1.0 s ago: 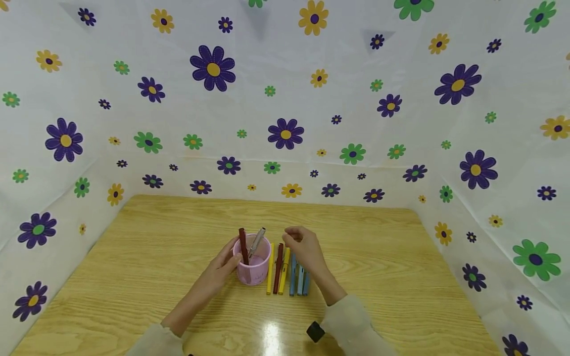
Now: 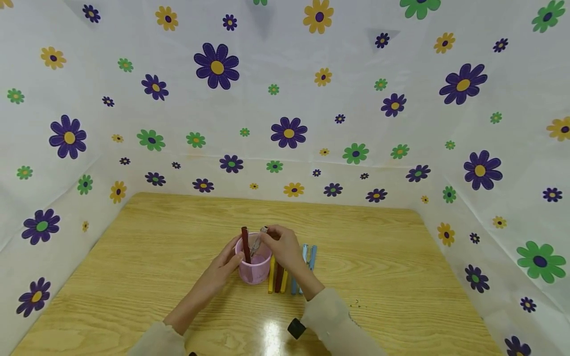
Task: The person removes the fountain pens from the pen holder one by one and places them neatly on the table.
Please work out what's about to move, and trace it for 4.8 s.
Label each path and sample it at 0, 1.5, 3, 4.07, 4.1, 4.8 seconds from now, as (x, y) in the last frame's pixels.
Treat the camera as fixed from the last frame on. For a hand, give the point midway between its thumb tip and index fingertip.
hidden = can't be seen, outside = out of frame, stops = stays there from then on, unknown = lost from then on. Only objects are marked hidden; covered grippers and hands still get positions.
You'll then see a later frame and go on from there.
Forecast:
pale pink fountain pen: (257, 242) (304, 224) (335, 245) (331, 264) (330, 265) (325, 269)
right hand: (262, 234) (320, 207) (343, 222) (335, 239) (335, 239) (328, 245)

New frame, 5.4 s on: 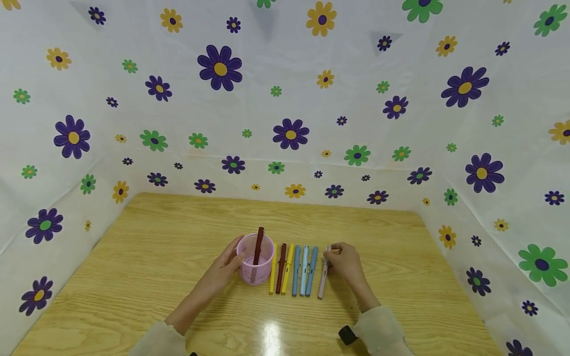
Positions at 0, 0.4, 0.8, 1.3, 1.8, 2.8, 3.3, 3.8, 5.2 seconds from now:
dark red fountain pen: (258, 247) (258, 247) (258, 247) (258, 247) (258, 247) (258, 247) (258, 248) (259, 248) (306, 225)
right hand: (328, 248) (328, 248) (328, 249) (327, 243) (314, 235) (274, 229) (262, 229) (262, 231) (321, 209)

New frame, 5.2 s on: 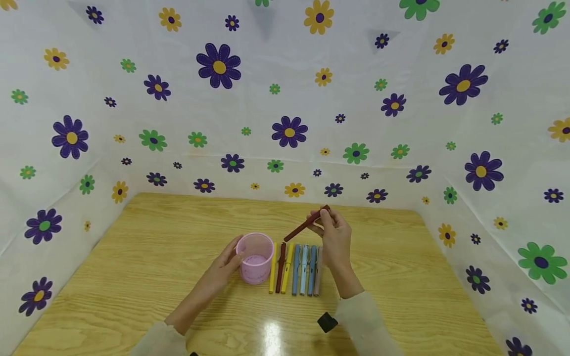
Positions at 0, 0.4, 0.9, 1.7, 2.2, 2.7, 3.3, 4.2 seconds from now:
dark red fountain pen: (305, 224) (322, 227) (338, 234) (338, 253) (337, 260) (334, 265) (330, 269) (327, 272)
right hand: (320, 208) (336, 211) (349, 214) (345, 231) (343, 236) (338, 242) (334, 245) (328, 247)

